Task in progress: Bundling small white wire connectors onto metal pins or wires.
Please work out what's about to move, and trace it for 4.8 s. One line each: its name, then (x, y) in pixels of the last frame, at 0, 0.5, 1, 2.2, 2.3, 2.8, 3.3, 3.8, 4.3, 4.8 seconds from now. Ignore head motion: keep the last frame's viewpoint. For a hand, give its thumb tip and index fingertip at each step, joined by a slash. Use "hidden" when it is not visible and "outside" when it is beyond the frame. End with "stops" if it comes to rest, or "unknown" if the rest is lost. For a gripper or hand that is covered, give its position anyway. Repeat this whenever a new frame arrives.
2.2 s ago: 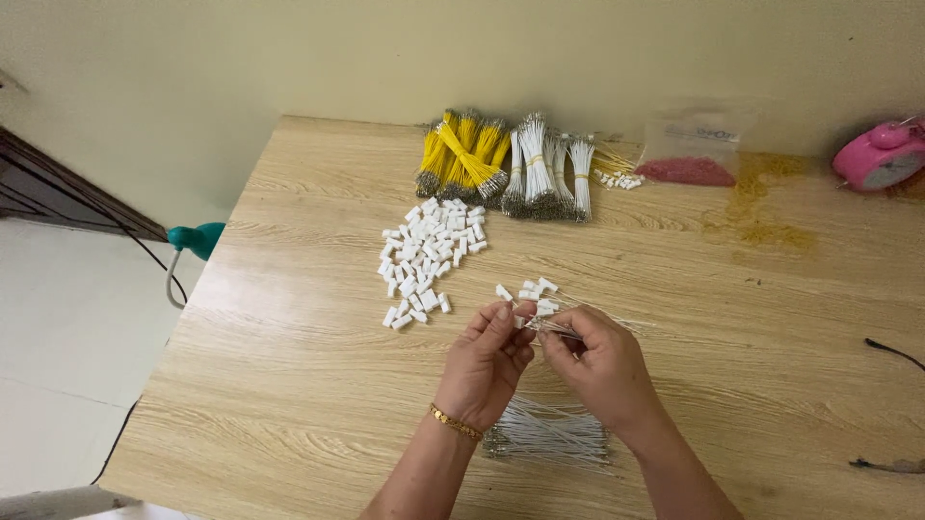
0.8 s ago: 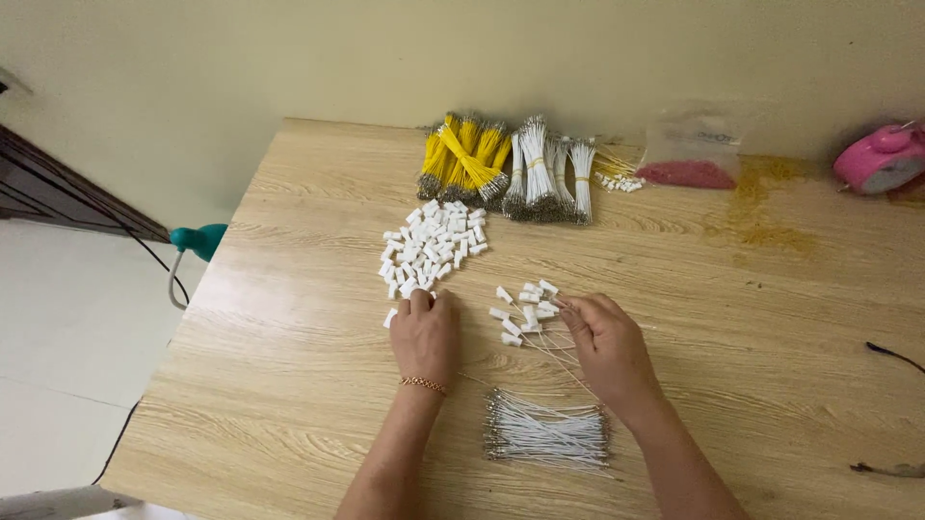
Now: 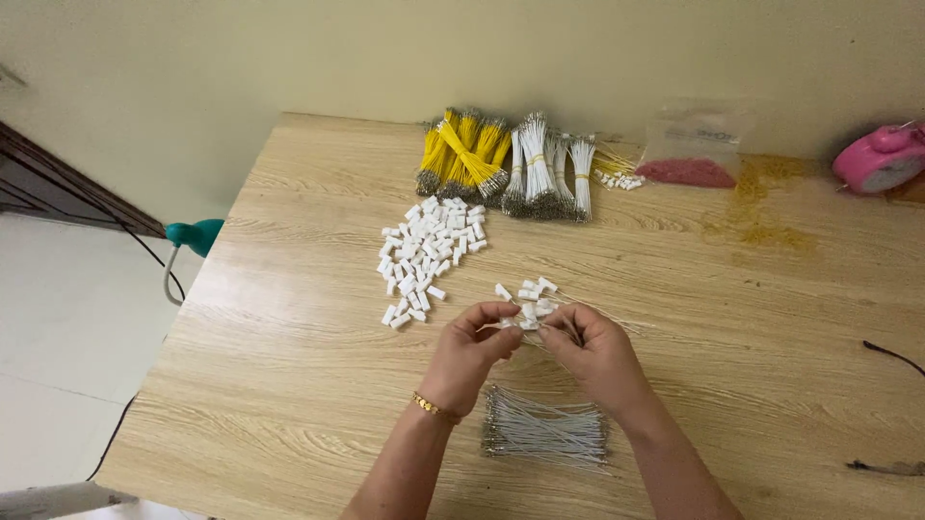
white plastic connector: (437, 292) (437, 292) (437, 292) hidden hidden (510, 307) (531, 324) (529, 329) (517, 318) (526, 326)
left hand: (518, 334)/(518, 315) (510, 321)/(514, 301) (511, 321)/(512, 307) (438, 300)/(443, 286) (437, 300)/(440, 289) (498, 308)/(506, 297) (515, 318)/(524, 311) (517, 322)/(524, 321) (501, 313)/(511, 305) (510, 323)/(519, 315)
right hand: (545, 332)/(546, 333) (542, 336)/(538, 327) (540, 340)/(541, 330) (557, 326)/(552, 324) (559, 319)/(559, 308) (548, 330)/(545, 325) (545, 330)/(544, 328) (545, 334)/(542, 328) (547, 331)/(546, 326) (545, 332)/(541, 336)

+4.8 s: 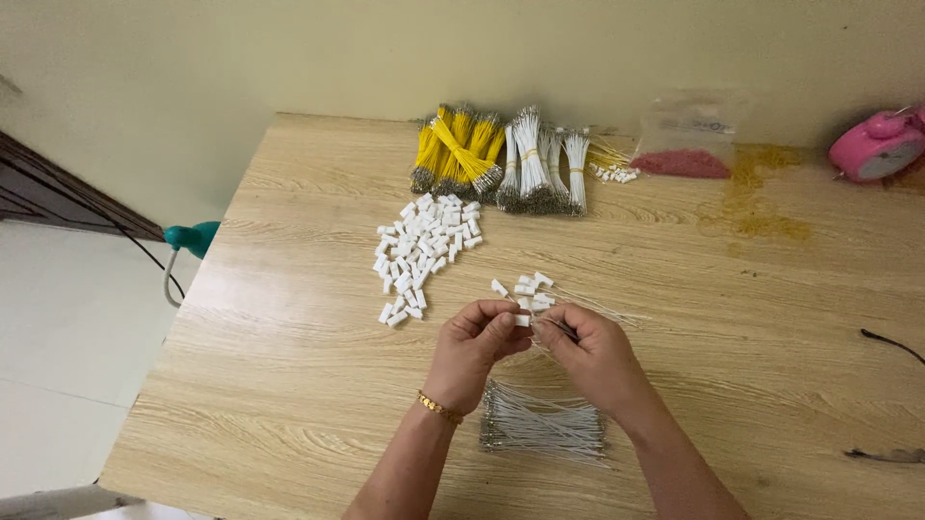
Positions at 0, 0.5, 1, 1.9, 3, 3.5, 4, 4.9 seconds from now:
white plastic connector: hidden hidden hidden hidden (430, 314) (508, 325) (510, 327) (520, 334)
left hand: (506, 318)/(514, 310) (512, 318)/(518, 311) (508, 319)/(516, 310) (403, 316)/(397, 310) (434, 319)/(428, 311) (489, 316)/(513, 319) (490, 315)/(508, 319) (505, 323)/(514, 329)

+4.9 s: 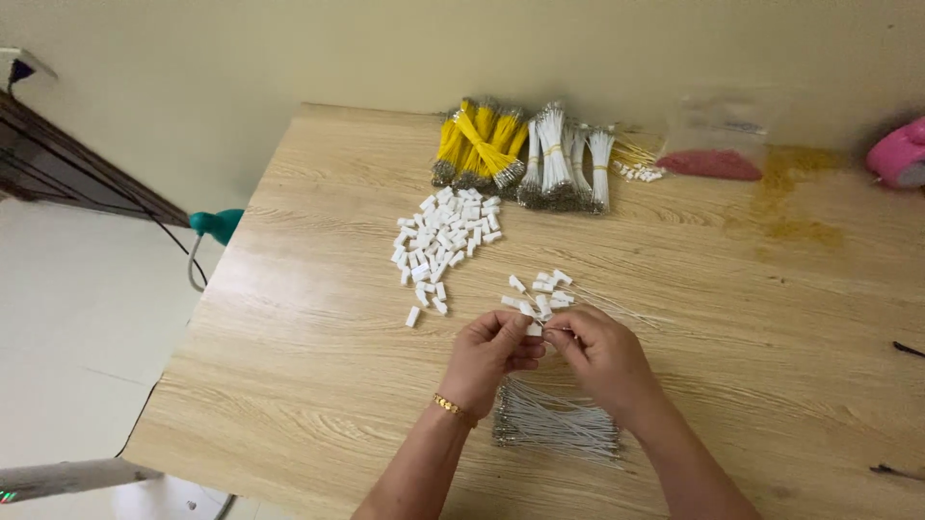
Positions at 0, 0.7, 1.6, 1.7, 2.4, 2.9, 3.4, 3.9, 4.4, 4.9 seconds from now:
white plastic connector: hidden hidden (442, 295) (442, 295) (442, 295) (442, 295) (463, 306) (488, 317) (514, 330) (516, 329)
white wires with metal tips: hidden hidden hidden hidden hidden hidden hidden (531, 354) (559, 334) (556, 336)
left hand: (518, 318)/(527, 325) (435, 308)/(440, 293) (519, 329)/(526, 321) (520, 330)/(527, 322) (522, 331)/(529, 328) (528, 331)/(535, 329) (443, 284)/(433, 288) (474, 304)/(474, 298) (499, 315)/(520, 322) (498, 312)/(519, 321)
right hand: (549, 334)/(550, 328) (563, 323)/(570, 316) (556, 336)/(553, 324) (557, 338)/(557, 328) (558, 337)/(560, 330) (554, 340)/(557, 336) (511, 383)/(525, 373) (526, 367)/(535, 376) (552, 342)/(548, 333) (546, 344)/(547, 338)

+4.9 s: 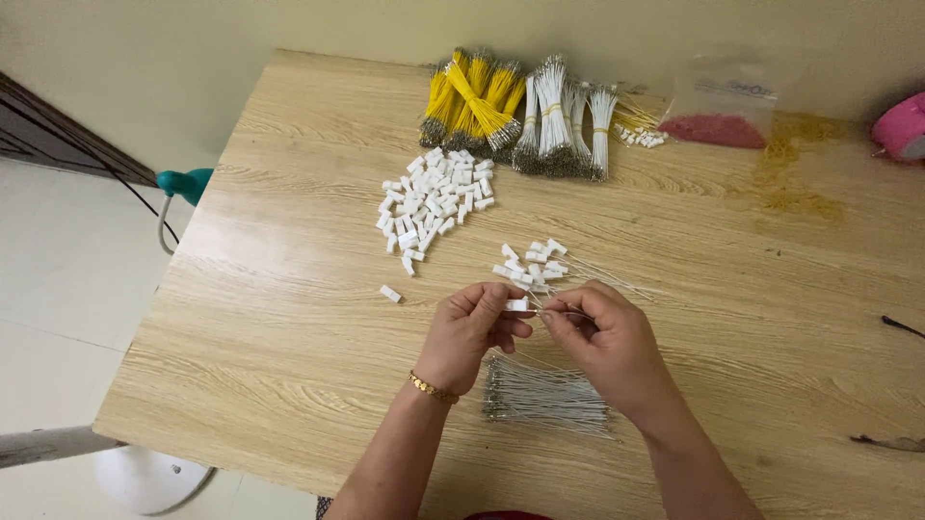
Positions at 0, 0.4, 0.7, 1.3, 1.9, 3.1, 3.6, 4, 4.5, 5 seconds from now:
white plastic connector: (390, 293) (390, 293) (390, 293) (390, 293) (390, 293) (509, 293) (542, 301) (540, 302) (532, 297) hidden
white plastic connector: hidden hidden hidden hidden hidden (413, 267) (413, 267) (413, 267) (413, 267) (434, 272)
left hand: (497, 286)/(519, 296) (501, 288)/(523, 296) (498, 284)/(520, 294) (497, 283)/(519, 292) (505, 285)/(527, 297) (498, 298)/(497, 275) (516, 307)/(515, 286) (518, 308)/(516, 291) (509, 298)/(494, 275) (421, 267)/(407, 251)
right hand: (546, 321)/(547, 314) (544, 322)/(546, 311) (549, 319)/(551, 309) (554, 317)/(562, 307) (543, 318)/(548, 312) (547, 320)/(545, 308) (549, 323)/(558, 317) (547, 325)/(551, 314) (549, 308)/(551, 301) (510, 383)/(525, 364)

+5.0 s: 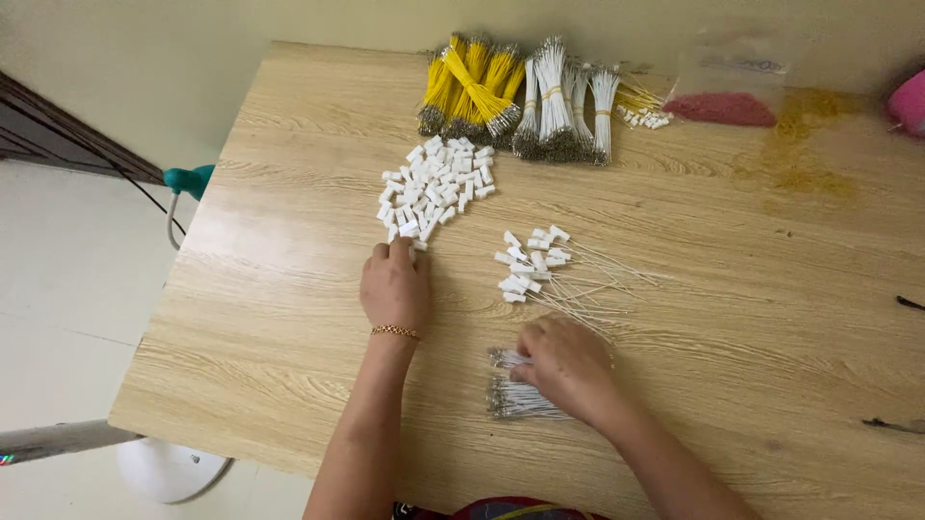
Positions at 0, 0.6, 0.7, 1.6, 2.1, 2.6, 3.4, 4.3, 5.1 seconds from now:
white plastic connector: (434, 264) (461, 269) (482, 276) (522, 293) (529, 298) hidden hidden hidden hidden
white plastic connector: hidden (424, 250) (424, 250) (424, 250) (424, 250) (424, 250) hidden (521, 302) (528, 301)
left hand: (423, 260)/(408, 244) (466, 282)/(467, 262) (485, 285)/(487, 267) (501, 289)/(507, 281) (511, 294)/(511, 287) (479, 270)/(468, 253) (448, 273)/(446, 263) (508, 304)/(515, 291) (517, 304)/(523, 292)
right hand: (514, 374)/(529, 355) (539, 315)/(539, 320) (539, 320)/(538, 314) (546, 311)/(550, 298) (545, 311)/(550, 304) (550, 299)/(544, 290) (544, 312)/(547, 315) (548, 313)/(552, 304) (542, 312)/(551, 305)

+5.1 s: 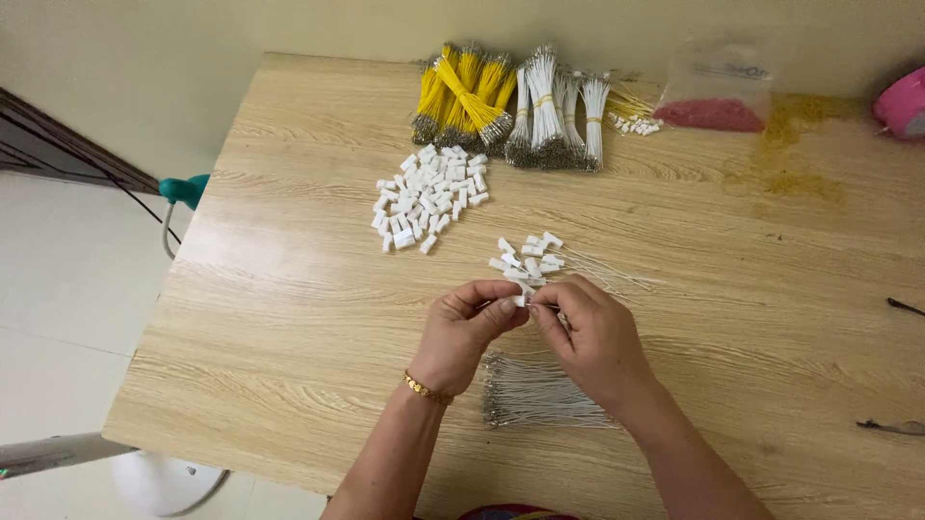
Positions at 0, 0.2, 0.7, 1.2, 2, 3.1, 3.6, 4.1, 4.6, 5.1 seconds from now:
white plastic connector: (519, 300) (520, 303) (489, 317) stops
white plastic connector: (428, 244) (428, 244) (431, 249) (435, 253) (506, 301) (516, 293) (522, 299) (520, 299) (515, 287) hidden
small bunch of white wires: hidden hidden hidden (527, 333) (562, 304) (563, 294) (560, 296) (551, 298) (552, 288) (576, 271)
left hand: (508, 304)/(514, 292) (509, 306)/(517, 295) (432, 242)/(424, 235) (438, 259)/(431, 246) (497, 296)/(505, 294) (505, 297)/(511, 282) (514, 304)/(515, 287) (512, 304)/(515, 290) (506, 291)/(506, 274) (396, 251)/(389, 234)
right hand: (532, 311)/(541, 305) (532, 310)/(539, 303) (503, 362)/(513, 346) (519, 344)/(539, 350) (548, 311)/(551, 302) (549, 309)/(546, 296) (546, 306)/(548, 297) (540, 310)/(542, 305) (549, 292)/(540, 298) (576, 280)/(573, 271)

